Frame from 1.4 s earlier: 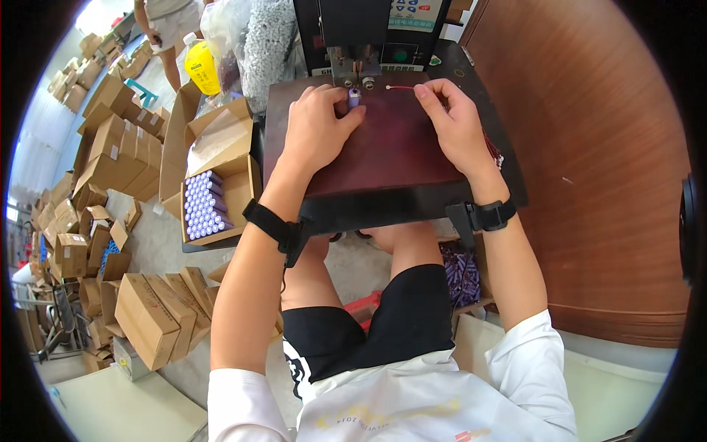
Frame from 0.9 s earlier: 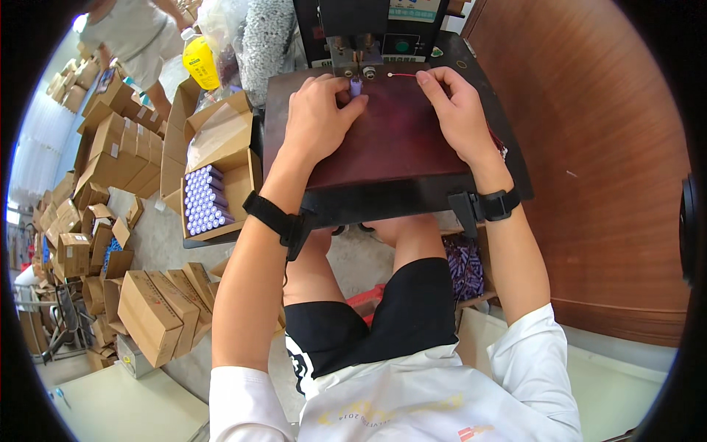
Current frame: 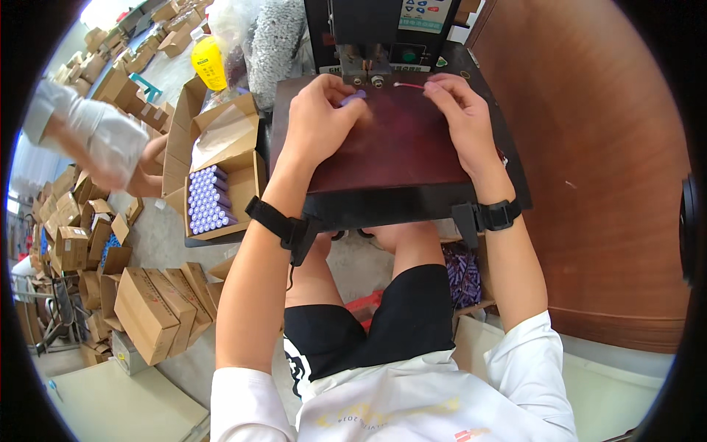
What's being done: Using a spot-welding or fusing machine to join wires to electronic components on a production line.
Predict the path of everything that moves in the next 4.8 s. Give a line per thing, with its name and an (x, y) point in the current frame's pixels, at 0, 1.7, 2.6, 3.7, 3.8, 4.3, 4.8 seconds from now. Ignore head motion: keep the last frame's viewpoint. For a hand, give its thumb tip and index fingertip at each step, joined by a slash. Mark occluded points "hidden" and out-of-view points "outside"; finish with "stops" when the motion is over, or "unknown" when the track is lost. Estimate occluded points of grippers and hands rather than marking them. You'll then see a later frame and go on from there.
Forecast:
purple cylindrical battery: (352, 98) (367, 98) hidden hidden hidden hidden hidden
red and black wire with white connector: (414, 85) (392, 91) hidden hidden hidden hidden hidden
purple cylindrical battery: hidden hidden hidden (320, 115) (317, 115) (354, 99) (357, 96)
red and black wire with white connector: hidden hidden hidden (491, 129) (473, 114) (404, 96) (410, 96)
left hand: (362, 104)/(348, 95) (368, 111)/(360, 99) (215, 186)/(206, 185) (336, 126)/(318, 122) (336, 128)/(319, 123) (367, 114)/(356, 104) (369, 109)/(355, 102)
right hand: (435, 85)/(428, 88) (411, 92)/(407, 95) (486, 180)/(490, 176) (505, 135)/(497, 140) (489, 122)/(481, 129) (419, 95)/(413, 100) (423, 95)/(420, 99)

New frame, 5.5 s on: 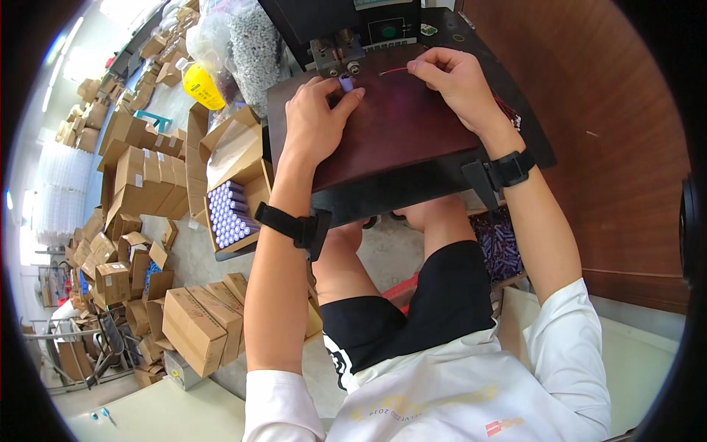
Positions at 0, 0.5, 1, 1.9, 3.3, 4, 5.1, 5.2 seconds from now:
purple cylindrical battery: (347, 84) (348, 84) (349, 83) (307, 85) (346, 85) hidden hidden hidden
red and black wire with white connector: (398, 70) (400, 70) (400, 69) (363, 90) (367, 77) hidden hidden hidden
left hand: (362, 93)/(343, 97) (364, 94)/(346, 95) (364, 93)/(343, 93) (312, 82)/(312, 81) (358, 94)/(345, 98) (233, 205)/(224, 202) (314, 124)/(306, 113) (316, 127)/(308, 117)
right hand: (410, 66)/(409, 69) (414, 66)/(412, 70) (414, 65)/(411, 68) (377, 82)/(379, 85) (374, 75)/(374, 79) (552, 182)/(555, 182) (524, 156)/(521, 153) (530, 159)/(525, 156)

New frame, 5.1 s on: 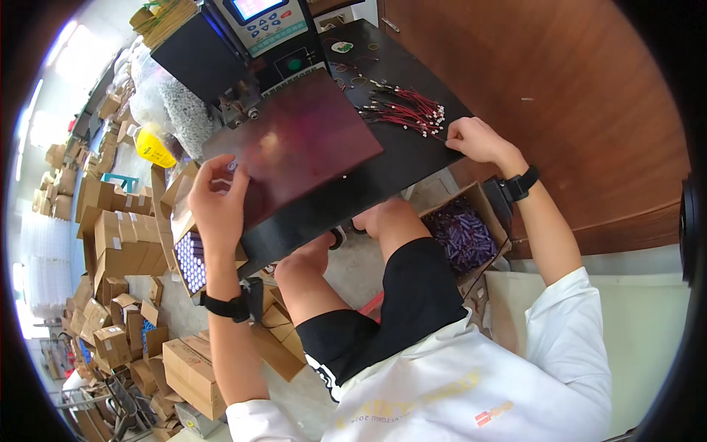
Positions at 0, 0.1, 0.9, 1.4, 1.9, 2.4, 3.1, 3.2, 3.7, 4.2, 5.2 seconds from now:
purple cylindrical battery: (233, 166) (234, 171) (249, 160) (264, 125) (266, 123) (265, 121) (265, 121) (264, 122) (265, 122) (263, 124) (260, 125)
red and black wire with white connector: (441, 138) (444, 137) (432, 88) (297, 99) (301, 90) (301, 90) (301, 90) (301, 91) (299, 92) (295, 96) (287, 112)
left hand: (240, 168)/(233, 159) (244, 170)/(236, 162) (261, 165)/(250, 168) (276, 131)/(266, 131) (276, 130)/(266, 127) (275, 130)/(266, 126) (275, 129)/(264, 129) (275, 129)/(264, 129) (276, 130)/(263, 129) (271, 133)/(260, 129) (270, 134)/(263, 136)
right hand: (455, 142)/(453, 140) (462, 143)/(458, 141) (443, 77)/(444, 84) (309, 88)/(312, 97) (311, 84)/(314, 90) (312, 86)/(313, 87) (313, 88)/(313, 91) (312, 88)/(312, 91) (311, 89)/(313, 91) (307, 93)/(305, 92) (299, 105)/(299, 93)

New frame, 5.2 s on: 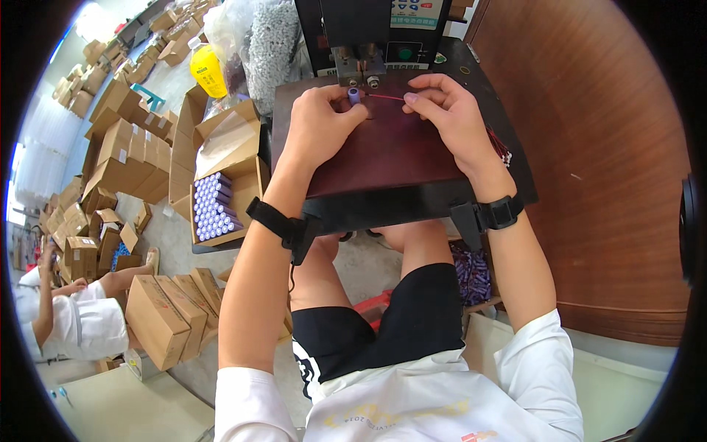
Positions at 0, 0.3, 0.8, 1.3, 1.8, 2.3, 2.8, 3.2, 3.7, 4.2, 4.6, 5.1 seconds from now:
purple cylindrical battery: (355, 96) (359, 96) (360, 96) (360, 95) (359, 96) (368, 102) (458, 139) hidden hidden hidden hidden hidden
red and black wire with white connector: (392, 97) (389, 96) (395, 93) (392, 93) (392, 93) (399, 101) (489, 141) hidden hidden hidden hidden hidden
left hand: (363, 110)/(350, 107) (366, 109)/(352, 106) (368, 109)/(354, 101) (367, 110)/(354, 103) (367, 111)/(353, 106) (369, 115)/(358, 103) (357, 111)/(358, 108) (343, 116)/(347, 112) (197, 106)/(230, 81) (297, 122)/(313, 106) (348, 134)/(352, 130) (309, 120)/(307, 119)
right hand: (410, 97)/(409, 85) (405, 93)/(405, 79) (412, 91)/(416, 75) (404, 92)/(411, 75) (403, 92)/(410, 77) (413, 98)/(418, 86) (494, 129)/(495, 123) (508, 232)/(510, 226) (314, 363)/(285, 296) (313, 334)/(290, 301) (322, 313)/(313, 285) (253, 293)/(281, 269)

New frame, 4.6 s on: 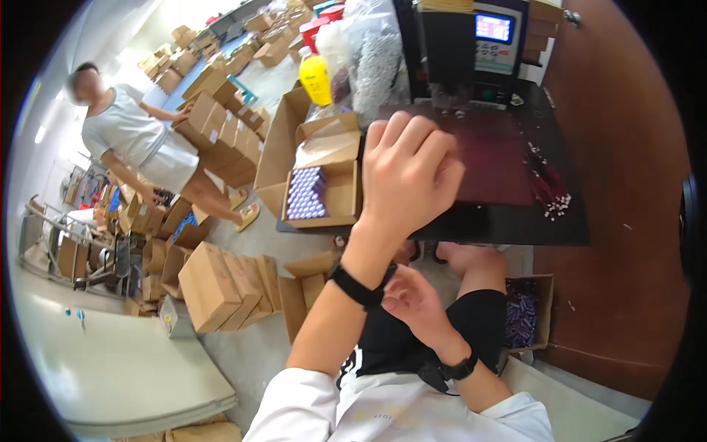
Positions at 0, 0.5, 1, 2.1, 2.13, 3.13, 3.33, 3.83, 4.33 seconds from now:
left hand: (442, 149)/(446, 145) (409, 136)/(408, 134) (413, 141)/(405, 136) (462, 290)/(472, 276) (465, 295)/(472, 282) (424, 293)/(428, 286) (433, 287)/(433, 282) (440, 233)/(434, 227) (438, 234)/(433, 231)
right hand: (386, 299)/(385, 274) (339, 259)/(367, 247) (352, 255)/(373, 240) (356, 253)/(367, 243) (359, 254)/(369, 245) (378, 339)/(409, 334) (380, 347)/(405, 345) (358, 345)/(376, 328) (354, 362)/(366, 350)

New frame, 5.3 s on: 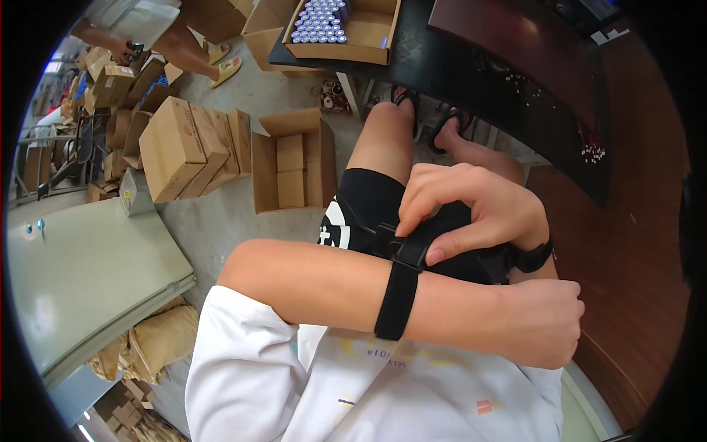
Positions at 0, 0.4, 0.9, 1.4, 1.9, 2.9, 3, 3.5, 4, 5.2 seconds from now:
left hand: (536, 344)/(535, 332) (499, 339)/(498, 329) (502, 340)/(499, 331) (491, 340)/(488, 335) (468, 317)/(465, 312) unknown
right hand: (433, 265)/(407, 232) (423, 233)/(411, 202) (419, 247)/(410, 225) (413, 286)/(399, 272) (411, 309)/(383, 271) (515, 199)/(518, 153) (450, 221)/(448, 125) (390, 208)/(375, 149) (379, 212)/(378, 152) (506, 188)/(510, 157)

